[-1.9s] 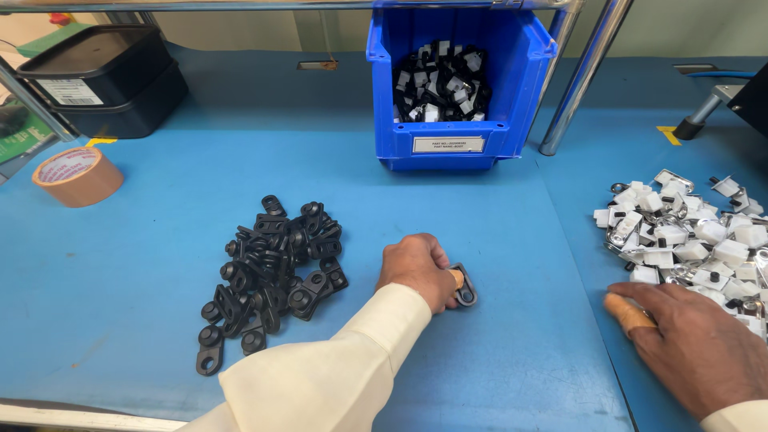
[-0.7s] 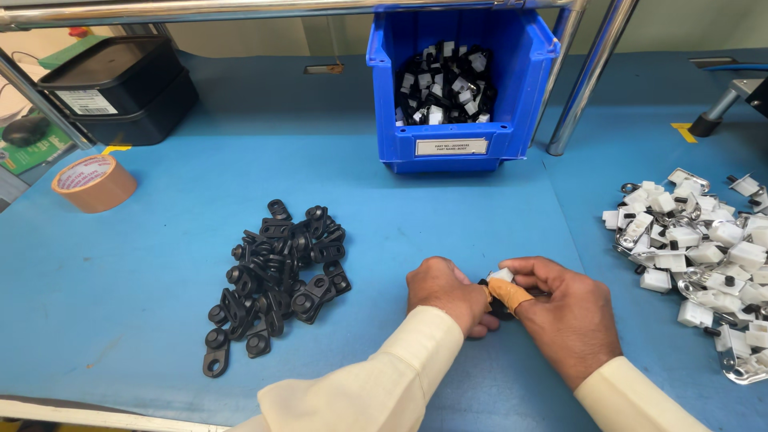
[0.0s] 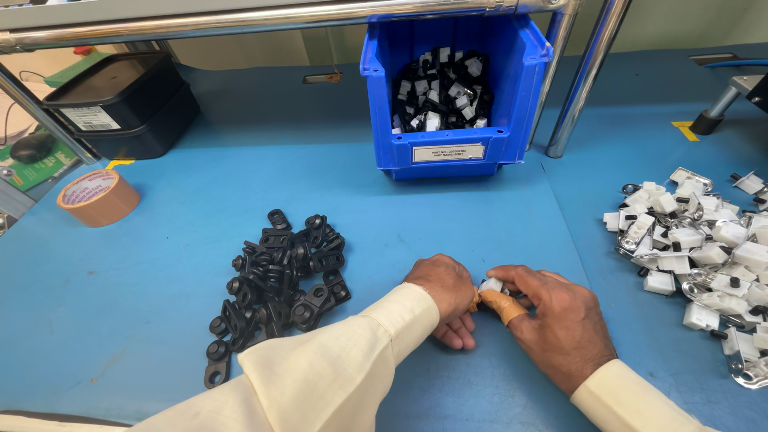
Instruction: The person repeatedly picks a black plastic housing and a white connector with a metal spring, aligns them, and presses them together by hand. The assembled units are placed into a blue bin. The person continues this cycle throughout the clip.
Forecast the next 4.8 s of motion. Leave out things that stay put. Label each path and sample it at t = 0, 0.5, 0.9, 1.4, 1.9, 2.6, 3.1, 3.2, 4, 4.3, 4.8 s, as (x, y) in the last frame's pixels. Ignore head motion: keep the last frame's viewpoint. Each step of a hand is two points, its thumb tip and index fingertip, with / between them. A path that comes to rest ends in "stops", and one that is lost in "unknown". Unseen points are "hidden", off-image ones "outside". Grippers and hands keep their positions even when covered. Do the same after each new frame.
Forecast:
black plastic housing: hidden hidden (488, 302) (484, 296) (492, 306) (472, 291) (490, 294) (488, 295) (489, 292) (480, 295) (496, 299)
white connector with metal spring: (491, 286) (493, 287) (493, 283) (491, 276) (484, 281) (474, 288) (490, 290) (490, 293) (493, 292) (483, 292) (511, 304)
left hand: (463, 279)/(473, 301) (467, 303)/(475, 303) (472, 308)/(472, 306) (465, 293)/(479, 300) (473, 303)/(484, 306) (481, 304)/(466, 281) (495, 311)/(487, 283) (497, 312)/(486, 285) (498, 313)/(488, 283) (495, 310)/(479, 286) (486, 323)/(484, 298)
right hand: (499, 301)/(494, 271) (497, 299)/(496, 279) (505, 291)/(488, 274) (495, 288)/(493, 269) (498, 281)/(496, 271) (493, 280)/(486, 264) (508, 286)/(506, 291) (514, 288)/(507, 289) (532, 314)/(514, 299) (520, 311)/(509, 307) (526, 294)/(512, 286)

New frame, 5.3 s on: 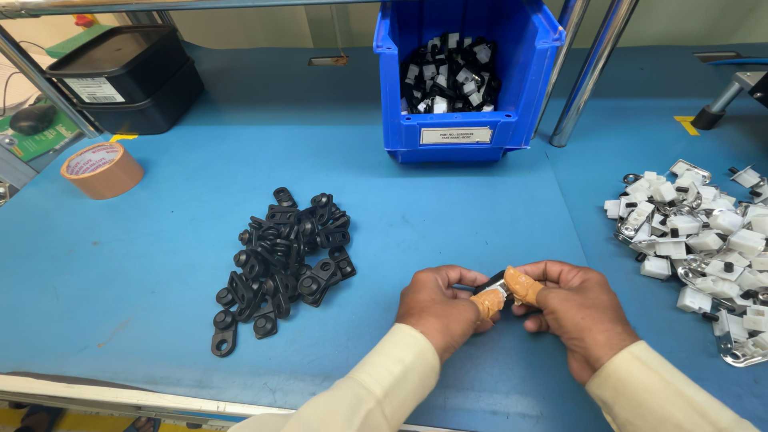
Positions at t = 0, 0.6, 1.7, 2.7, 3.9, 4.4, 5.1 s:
black plastic housing: (491, 284) (488, 261) (491, 272) (492, 281) (498, 273) (490, 283) hidden
white connector with metal spring: (500, 289) (493, 266) (496, 277) (501, 287) (503, 277) (496, 282) hidden
left hand: (489, 309)/(485, 287) (471, 300)/(486, 276) (491, 297)/(488, 285) (503, 296)/(488, 293) (495, 297)/(492, 286) (489, 304)/(477, 286) (335, 263)/(335, 257)
right hand: (517, 279)/(510, 283) (520, 268)/(511, 279) (518, 271)/(503, 265) (498, 263)/(491, 267) (519, 272)/(505, 263) (522, 275)/(510, 273) (621, 219)/(628, 204)

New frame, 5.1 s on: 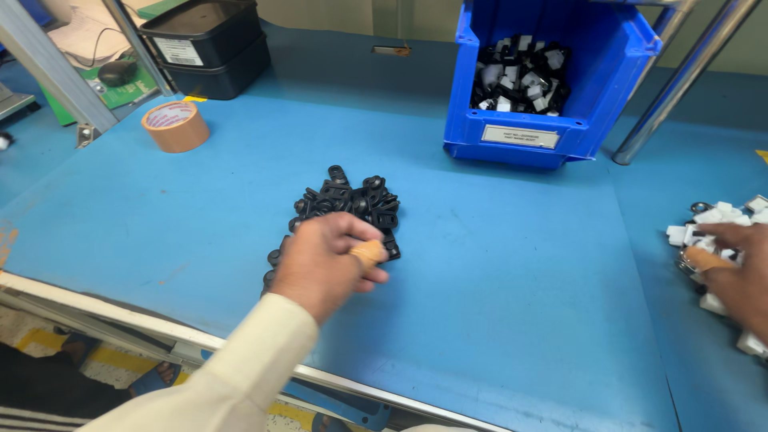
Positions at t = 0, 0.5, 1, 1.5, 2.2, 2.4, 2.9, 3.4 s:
black plastic housing: (337, 175) (337, 175) (337, 175) (338, 135) (481, 261) (492, 278) (531, 296) (522, 286)
white connector with metal spring: hidden hidden (572, 291) (573, 296) (566, 296) (563, 283) (540, 278) (531, 290)
left hand: (378, 246)/(377, 241) (341, 207)/(340, 197) (322, 164)/(342, 147) (326, 155)/(329, 129) (477, 280)/(470, 252) (480, 270)/(471, 258) (515, 292)/(508, 289) (511, 279)/(511, 286)
right hand: (677, 250)/(687, 236) (681, 255)/(697, 232) (559, 298)/(568, 274) (577, 314)/(582, 279) (559, 311)/(566, 276) (557, 293)/(567, 272) (543, 292)/(549, 264) (538, 302)/(533, 273)

